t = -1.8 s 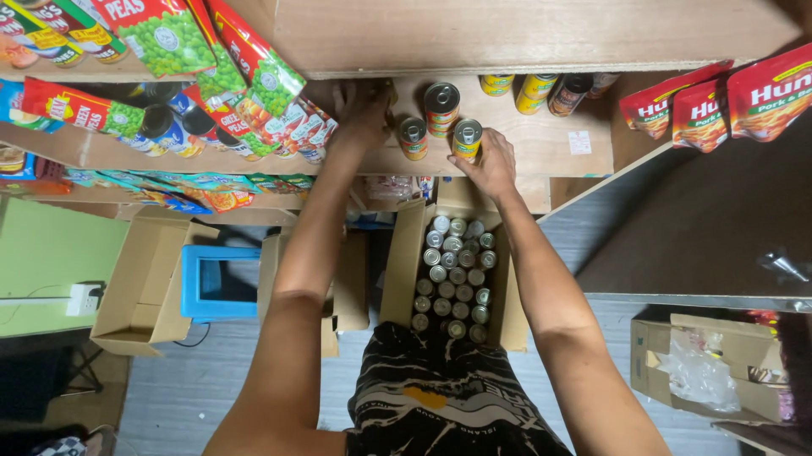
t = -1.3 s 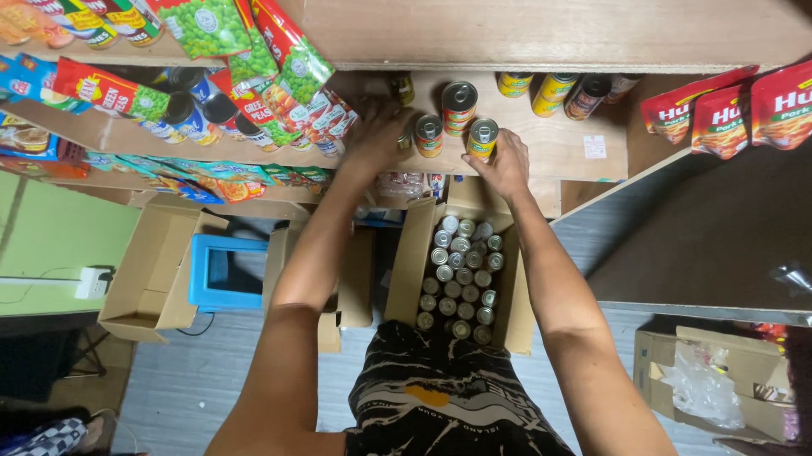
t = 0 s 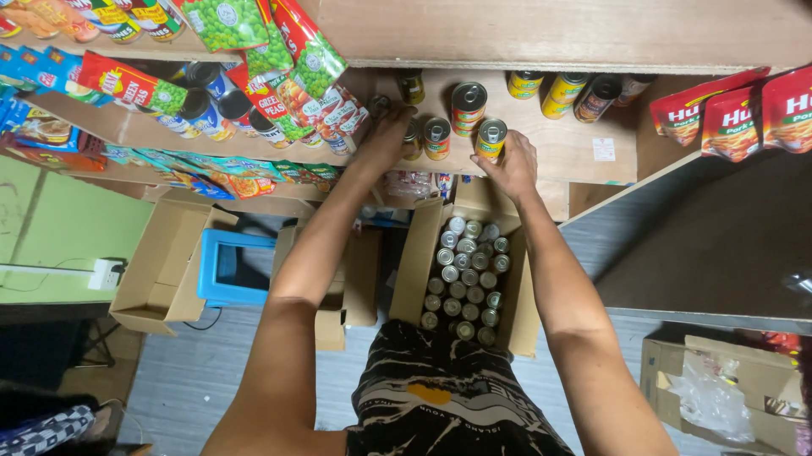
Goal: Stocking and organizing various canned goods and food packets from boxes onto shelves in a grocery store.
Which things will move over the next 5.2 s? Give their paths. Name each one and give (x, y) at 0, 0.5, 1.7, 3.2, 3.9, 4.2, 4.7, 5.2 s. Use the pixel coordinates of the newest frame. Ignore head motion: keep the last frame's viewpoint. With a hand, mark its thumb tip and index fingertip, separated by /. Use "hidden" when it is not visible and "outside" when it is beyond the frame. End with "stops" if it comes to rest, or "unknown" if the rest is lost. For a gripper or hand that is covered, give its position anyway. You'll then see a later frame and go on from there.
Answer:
large red-orange can: (467, 108) (467, 108) (467, 108) (469, 113) (466, 137) stops
olive-gold can: (411, 86) hidden (414, 99) hidden hidden hidden (405, 104) (405, 104)
left hand: (411, 151)/(413, 109) (429, 84)/(415, 69) (423, 106)/(417, 89) (467, 132)/(483, 84) (441, 158)/(463, 104) (425, 136)/(438, 115) (383, 132)/(391, 89) (379, 122)/(381, 116)

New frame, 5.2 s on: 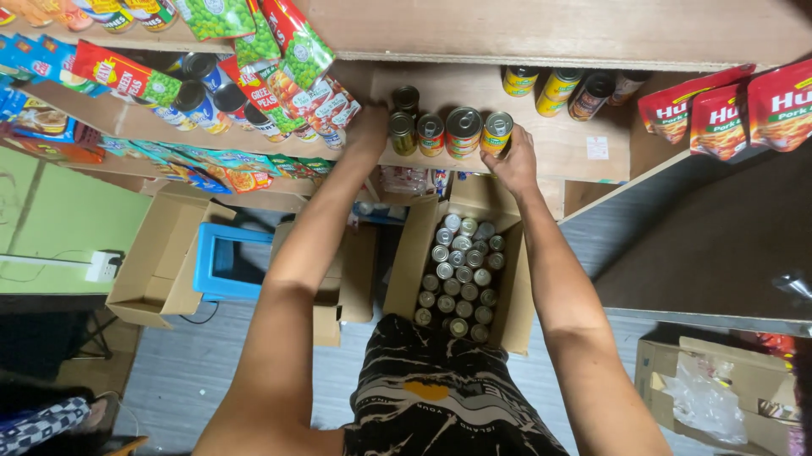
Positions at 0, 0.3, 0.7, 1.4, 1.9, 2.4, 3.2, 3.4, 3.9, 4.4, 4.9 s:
small brown and white can: (377, 114) (372, 120) hidden hidden (377, 135) stops
wide yellow can: (519, 80) (519, 80) (519, 80) (519, 80) (519, 80) (519, 80) (519, 80) (519, 80) (519, 80) (519, 80) (521, 100)
left hand: (378, 118)/(380, 112) (377, 131)/(379, 121) (398, 149)/(396, 99) (415, 103)/(397, 86) (415, 94)/(398, 82) (412, 73)/(396, 56) (409, 112)/(405, 91) (410, 112)/(406, 94) (425, 154)/(434, 112) (498, 143)/(503, 93) (519, 108)/(517, 89)
right hand: (484, 153)/(500, 124) (483, 151)/(500, 123) (482, 154)/(498, 126) (482, 155)/(498, 129) (481, 156)/(497, 128) (481, 155)/(497, 129) (481, 156)/(497, 130) (479, 156)/(495, 130) (480, 156)/(497, 131) (495, 162)/(516, 127) (549, 156)/(549, 144)

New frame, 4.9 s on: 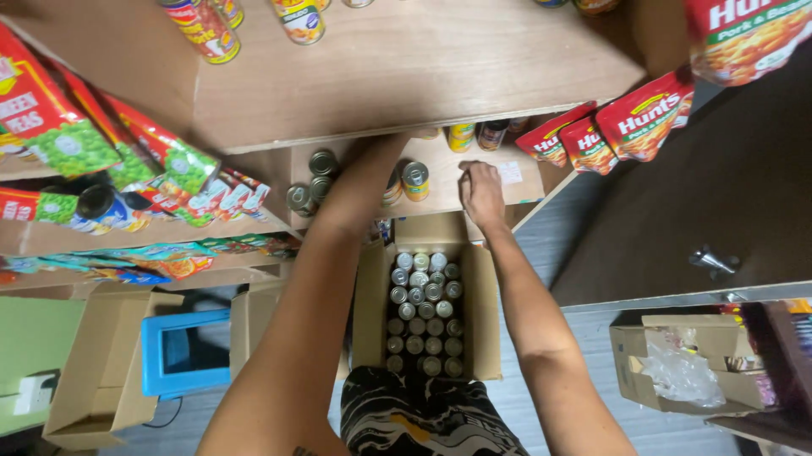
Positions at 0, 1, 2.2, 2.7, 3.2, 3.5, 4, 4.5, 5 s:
wide yellow can: (431, 134) (442, 165) stops
tall yellow can: (461, 137) (461, 137) (471, 148) stops
dark purple-label can: (491, 134) (491, 134) hidden hidden (493, 145) (489, 150) (498, 144) stops
left hand: (439, 137)/(434, 121) (407, 187)/(415, 161) (477, 154)/(473, 117) (502, 123)/(501, 119) (506, 144)/(508, 121) (499, 151)/(500, 118) (470, 157)/(471, 129) (475, 161)/(480, 136) (475, 162)/(480, 135)
right hand: (466, 177)/(464, 167) (437, 188)/(453, 150) (495, 166)/(493, 153) (513, 176)/(506, 170) (521, 203)/(514, 199) (514, 203)/(510, 200) (486, 175)/(516, 147) (491, 160)/(508, 128) (489, 161)/(506, 129)

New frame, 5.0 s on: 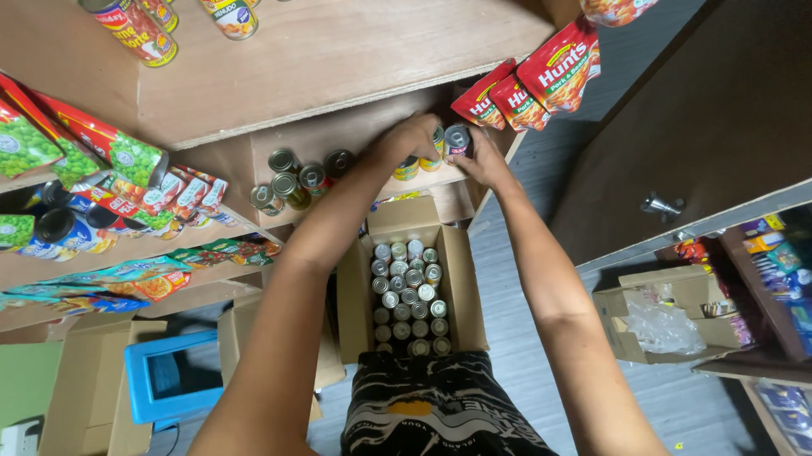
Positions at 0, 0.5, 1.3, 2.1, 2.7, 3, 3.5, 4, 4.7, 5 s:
tall yellow can: (433, 149) (439, 183) stops
dark purple-label can: (457, 143) (464, 152) (462, 188) stops
white and orange can: hidden hidden (478, 139) (485, 175) hidden hidden hidden (492, 190) stops
left hand: (435, 162)/(437, 135) (455, 145)/(454, 117) (499, 137)/(511, 110) (474, 198)/(476, 162) (404, 368)/(399, 354) (401, 399)/(384, 363) (418, 400)/(394, 356) (410, 405)/(387, 358) (414, 367)/(392, 328) (420, 365)/(401, 326)
right hand: (448, 160)/(459, 125) (457, 171)/(489, 127) (481, 262)/(505, 235) (463, 305)/(468, 288) (435, 359)/(438, 366) (429, 388)/(428, 377) (418, 389)/(412, 371) (400, 386)/(396, 371) (416, 328)/(414, 317) (417, 346)/(419, 322)

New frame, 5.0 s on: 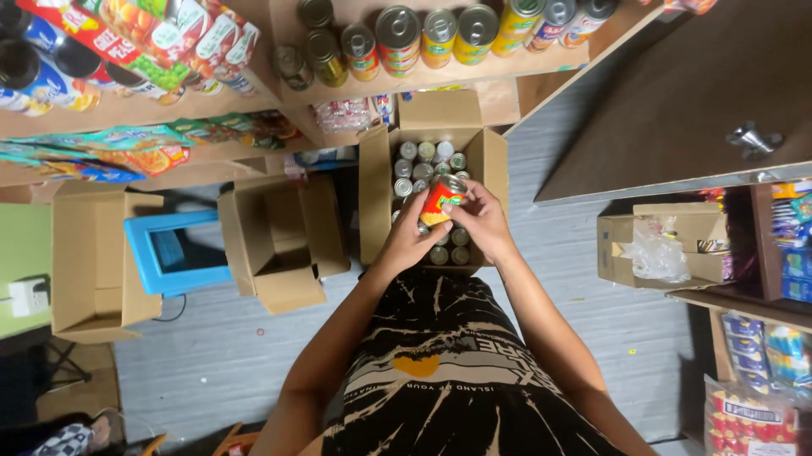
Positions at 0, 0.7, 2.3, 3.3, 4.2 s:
red and yellow can with green logo: (441, 201) (344, 60) hidden hidden hidden
left hand: (449, 224)/(434, 183) (367, 78)/(341, 31) (355, 61)/(338, 51) (418, 225)/(417, 218) (397, 193)/(397, 173)
right hand: (447, 207)/(450, 184) (446, 210)/(460, 171) (445, 224)/(448, 203) (451, 247)/(452, 240) (419, 232)/(428, 194)

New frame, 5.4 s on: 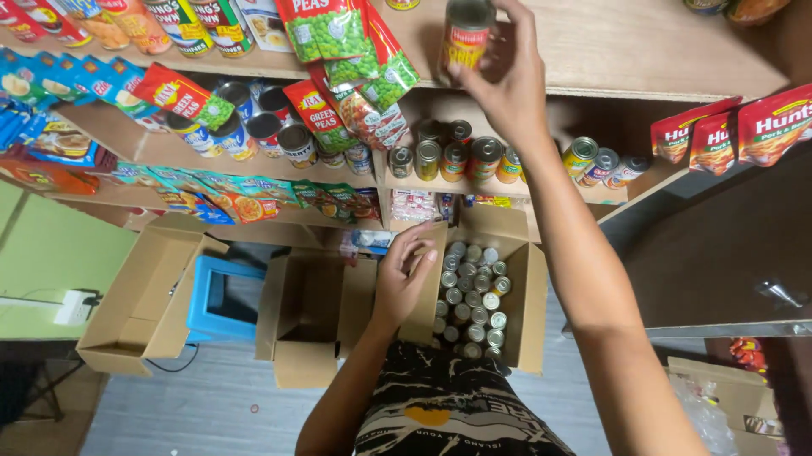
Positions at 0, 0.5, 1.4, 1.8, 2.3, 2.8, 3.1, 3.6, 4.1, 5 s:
red corned beef can: (467, 35) (461, 55) hidden hidden hidden hidden hidden hidden hidden hidden
cardboard box of cans: (480, 291) (480, 291) (479, 303) (471, 296) (447, 290) (467, 313) stops
left hand: (432, 256)/(426, 228) (441, 271)/(438, 246) (455, 365)/(455, 358) (451, 359)/(438, 354) (439, 348)/(427, 351) (466, 341)/(459, 328) (466, 288)/(469, 279) (460, 262)/(465, 257) (455, 264)/(460, 254) (456, 287)/(460, 264)
right hand: (452, 71)/(494, 5) (461, 105)/(503, 63) (468, 366)/(479, 359) (463, 376)/(464, 364) (466, 374)/(465, 363) (492, 324)/(493, 319) (496, 302)/(490, 291) (497, 315)/(504, 305) (498, 325)/(496, 306) (499, 323)/(494, 303)

